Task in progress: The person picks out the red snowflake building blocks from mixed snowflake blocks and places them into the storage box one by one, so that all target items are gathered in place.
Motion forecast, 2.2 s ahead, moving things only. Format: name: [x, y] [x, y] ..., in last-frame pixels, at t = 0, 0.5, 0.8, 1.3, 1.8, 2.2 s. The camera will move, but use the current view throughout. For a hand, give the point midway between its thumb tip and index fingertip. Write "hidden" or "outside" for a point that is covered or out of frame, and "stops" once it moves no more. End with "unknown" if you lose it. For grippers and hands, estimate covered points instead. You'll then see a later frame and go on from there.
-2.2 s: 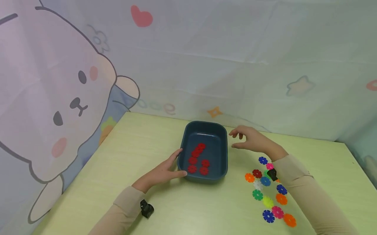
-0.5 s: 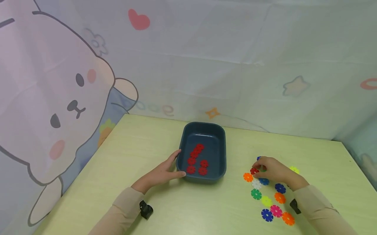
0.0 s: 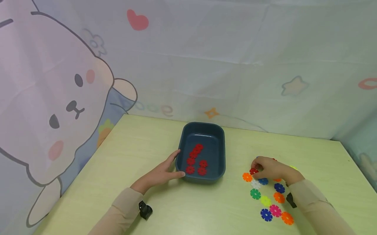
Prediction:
red snowflake block: [254, 172] [254, 170] [254, 170] [252, 163] [236, 151] [215, 148]
right hand: [247, 170] [246, 170] [246, 171] [245, 163] [229, 151] [211, 148]

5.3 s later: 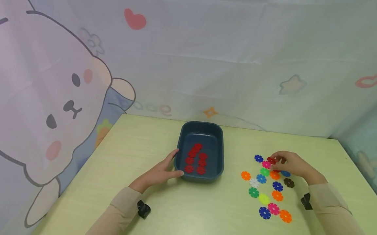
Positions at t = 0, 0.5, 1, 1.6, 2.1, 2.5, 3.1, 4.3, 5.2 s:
red snowflake block: [276, 168] [276, 168] [276, 168] [276, 168] [275, 168] [276, 167] [276, 168] [255, 150] [214, 138]
right hand: [263, 161] [267, 163] [268, 166] [268, 166] [267, 167] [267, 167] [266, 167] [247, 150] [210, 139]

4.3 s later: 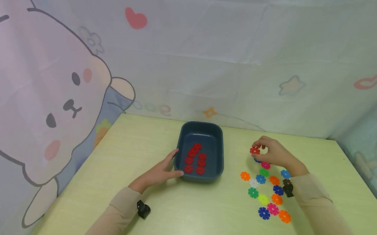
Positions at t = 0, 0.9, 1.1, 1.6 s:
red snowflake block: [255, 150] [214, 138] [208, 139] [202, 146]
right hand: [247, 151] [210, 139] [204, 140] [199, 144]

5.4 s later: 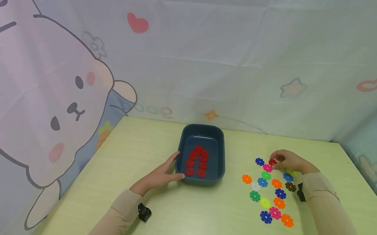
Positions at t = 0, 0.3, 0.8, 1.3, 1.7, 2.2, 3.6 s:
red snowflake block: hidden [273, 161] [274, 162] [275, 161] [269, 154] [249, 142] [203, 136]

